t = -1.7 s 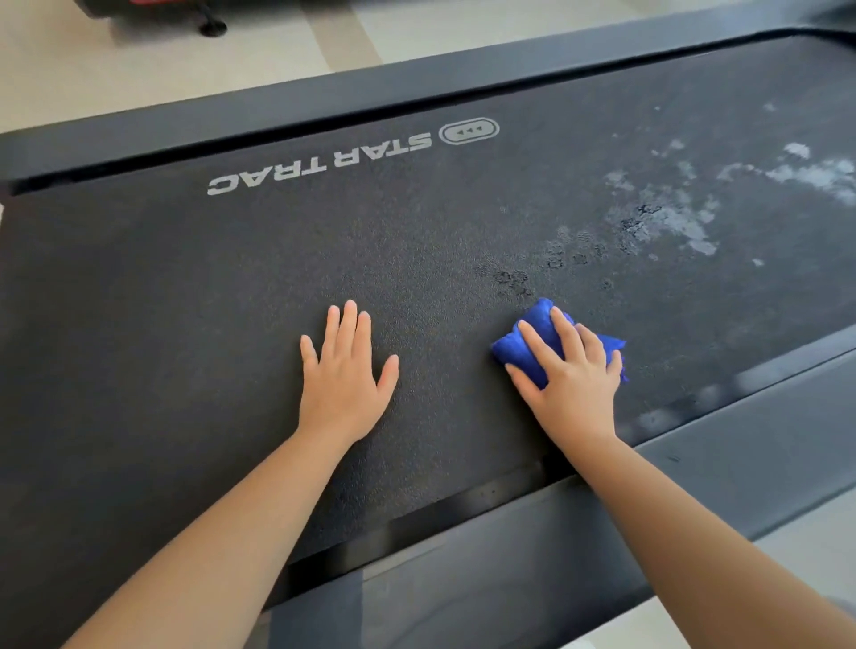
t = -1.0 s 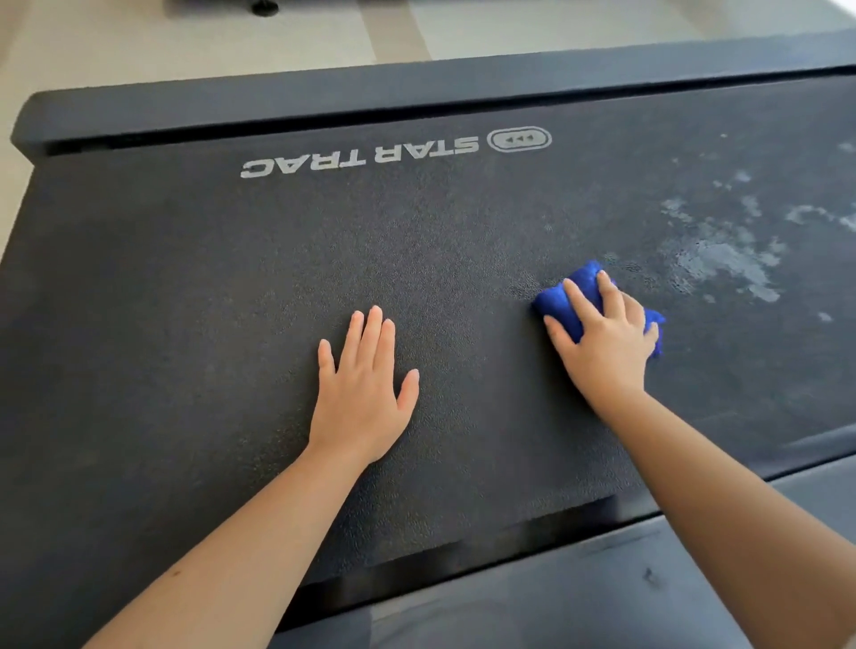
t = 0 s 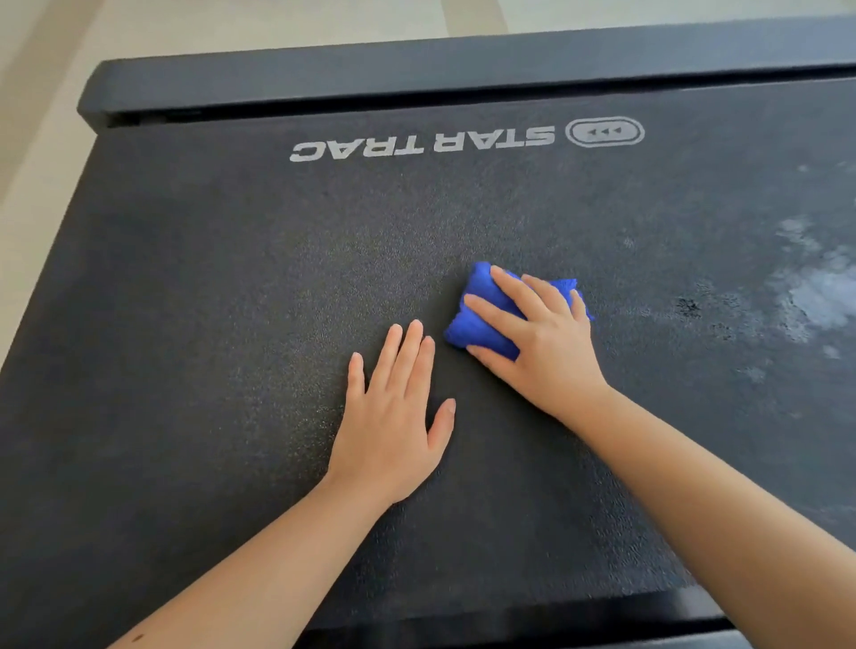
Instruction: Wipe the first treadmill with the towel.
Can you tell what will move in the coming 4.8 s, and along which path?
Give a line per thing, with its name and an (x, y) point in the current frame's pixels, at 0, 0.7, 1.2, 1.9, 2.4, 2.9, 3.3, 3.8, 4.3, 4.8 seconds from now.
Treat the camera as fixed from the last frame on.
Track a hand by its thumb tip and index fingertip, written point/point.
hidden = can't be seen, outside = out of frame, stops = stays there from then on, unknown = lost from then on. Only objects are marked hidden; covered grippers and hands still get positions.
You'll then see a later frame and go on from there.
blue towel: (512, 310) (504, 269) (541, 164) (602, 304) (585, 446) (632, 428) (543, 318) (557, 361) (689, 376) (793, 386)
left hand: (444, 399)/(420, 349) (444, 400)/(421, 346) (444, 398)/(422, 345) (451, 398)/(426, 336) (448, 395)/(425, 333) (450, 392)/(426, 332) (452, 401)/(426, 334) (451, 401)/(427, 334) (448, 391)/(412, 356) (535, 298)/(536, 245)
right hand: (470, 343)/(470, 307) (469, 297)/(470, 263) (498, 174)/(512, 139) (554, 326)/(566, 286) (538, 474)/(542, 417) (565, 439)/(591, 397) (490, 348)/(511, 307) (516, 387)/(522, 346) (630, 382)/(645, 352) (732, 382)/(751, 354)

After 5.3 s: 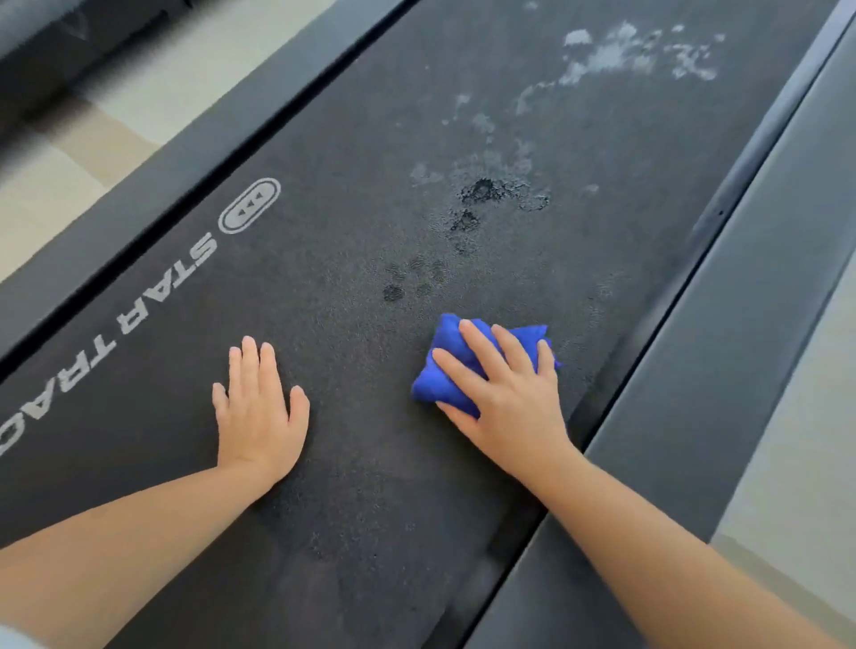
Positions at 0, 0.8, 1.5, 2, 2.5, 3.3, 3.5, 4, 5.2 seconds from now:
blue towel: (477, 363) (381, 256) (434, 216) (425, 299) (426, 316) (434, 271) (457, 190) (436, 298) (575, 266)
left hand: (292, 384)/(260, 343) (298, 392)/(274, 364) (299, 390)/(272, 360) (299, 390)/(271, 359) (297, 391)/(272, 361) (341, 283)/(305, 254) (340, 284)/(306, 260) (344, 290)/(307, 261) (342, 293)/(306, 260)
right hand: (445, 388)/(447, 350) (344, 286)/(355, 261) (400, 241)/(409, 205) (395, 330)/(398, 291) (386, 340)/(402, 308) (395, 291)/(410, 260) (418, 209)/(432, 176) (404, 324)/(405, 286) (525, 285)/(547, 256)

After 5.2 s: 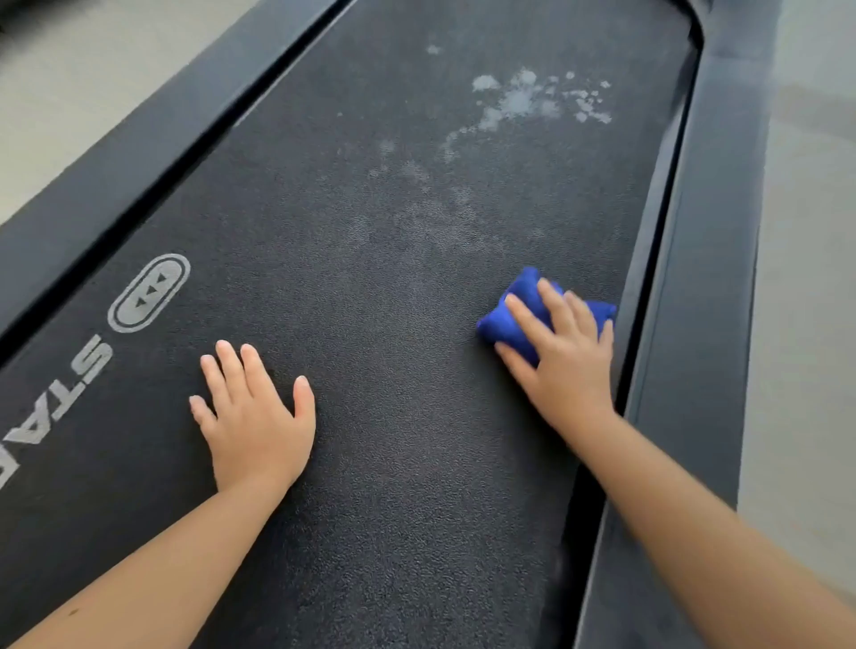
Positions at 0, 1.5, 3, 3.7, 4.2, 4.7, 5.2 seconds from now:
blue towel: (543, 317) (456, 330) (310, 289) (326, 288) (204, 211) (400, 276) (336, 250)
right hand: (501, 344)/(511, 308) (423, 363)/(420, 328) (290, 330)/(274, 306) (311, 329)/(287, 300) (177, 246)/(158, 210) (378, 309)/(368, 281) (321, 290)/(310, 260)

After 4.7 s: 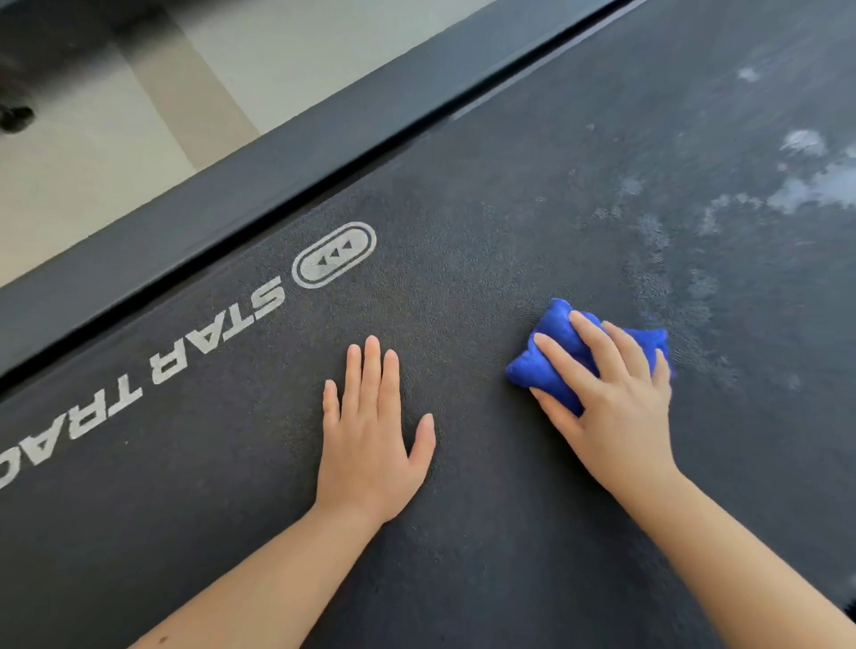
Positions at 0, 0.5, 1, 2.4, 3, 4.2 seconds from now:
blue towel: (582, 356) (522, 289) (716, 461) (743, 467) (727, 454) outside
left hand: (421, 416)/(383, 362) (421, 411)/(382, 357) (539, 401)/(511, 333) (578, 419)/(530, 338) (581, 429)/(525, 340) (583, 424)/(527, 341)
right hand: (540, 381)/(541, 341) (486, 325)/(489, 287) (660, 482)/(666, 426) (686, 491)/(684, 430) (692, 498)/(661, 438) (813, 396)/(821, 352)

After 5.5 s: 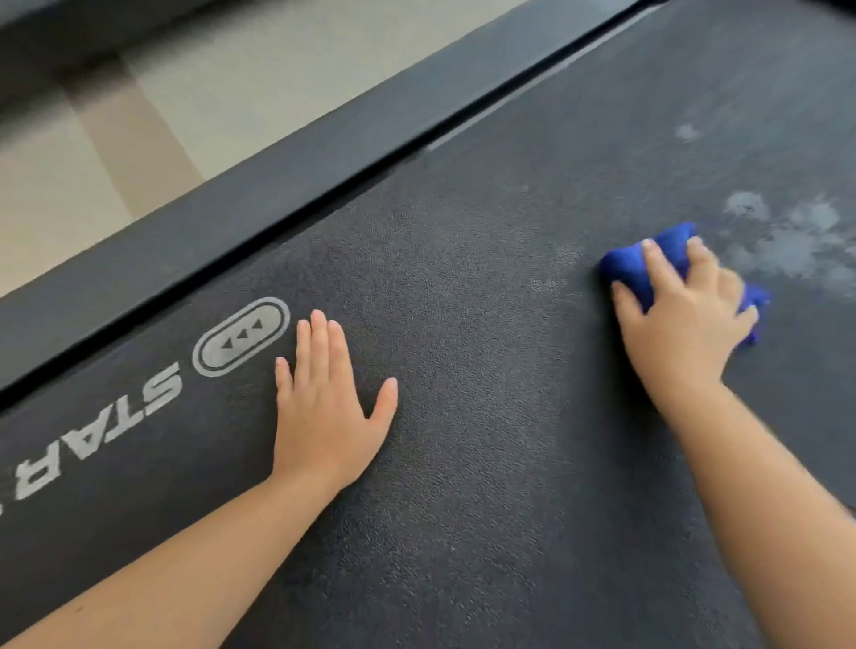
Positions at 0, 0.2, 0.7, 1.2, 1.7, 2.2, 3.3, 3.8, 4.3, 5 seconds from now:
blue towel: (677, 281) (516, 339) (518, 257) (494, 194) (418, 183) (492, 383) (764, 473) (768, 472) (762, 489) outside
left hand: (391, 378)/(328, 317) (388, 379)/(329, 330) (386, 380)/(329, 333) (387, 381)/(328, 332) (388, 381)/(329, 331) (388, 385)/(332, 337) (417, 386)/(391, 350) (631, 425)/(555, 350) (627, 423)/(551, 355) (612, 411)/(542, 358)
right hand: (614, 285)/(642, 250) (468, 359)/(480, 322) (467, 273)/(484, 244) (450, 198)/(466, 159) (378, 203)/(384, 162) (466, 424)/(448, 376) (717, 497)/(712, 439) (733, 514)/(701, 450) (737, 537)/(699, 472) (854, 418)/(816, 365)

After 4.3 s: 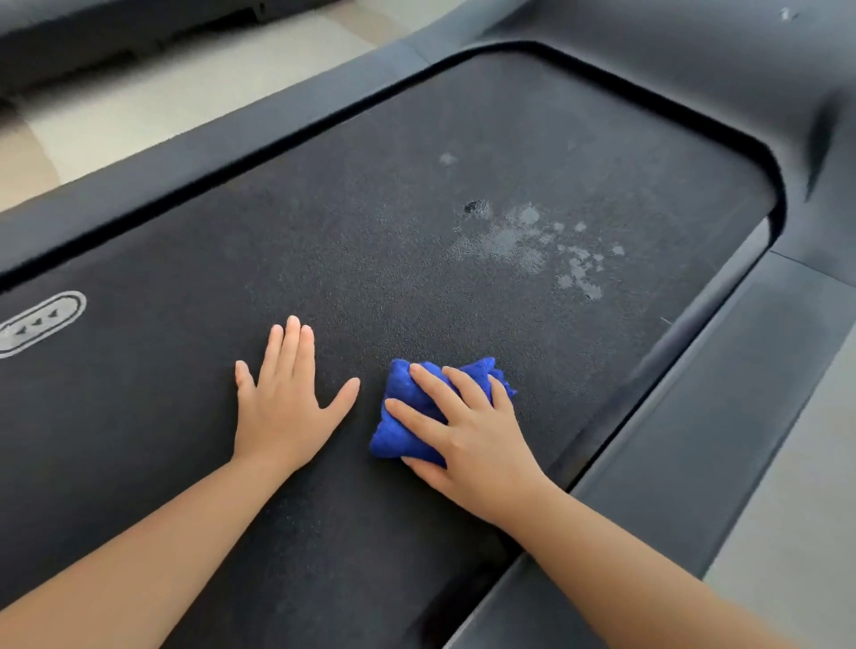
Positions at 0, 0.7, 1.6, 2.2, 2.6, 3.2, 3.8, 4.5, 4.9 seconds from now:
blue towel: (436, 409) (541, 324) (592, 287) (553, 291) (577, 229) (395, 232) (333, 208) (426, 256) (333, 206)
left hand: (351, 371)/(300, 322) (348, 365)/(295, 326) (447, 330)/(399, 303) (444, 329)/(397, 299) (434, 326)/(384, 302) (432, 339)/(386, 333) (432, 338)/(385, 325) (368, 287)/(317, 272) (368, 284)/(318, 283)
right hand: (407, 446)/(397, 402) (513, 354)/(504, 321) (586, 317)/(561, 287) (544, 323)/(517, 297) (556, 258)/(547, 230) (383, 268)/(365, 240) (320, 238)/(301, 214) (427, 289)/(405, 272) (325, 237)/(310, 216)

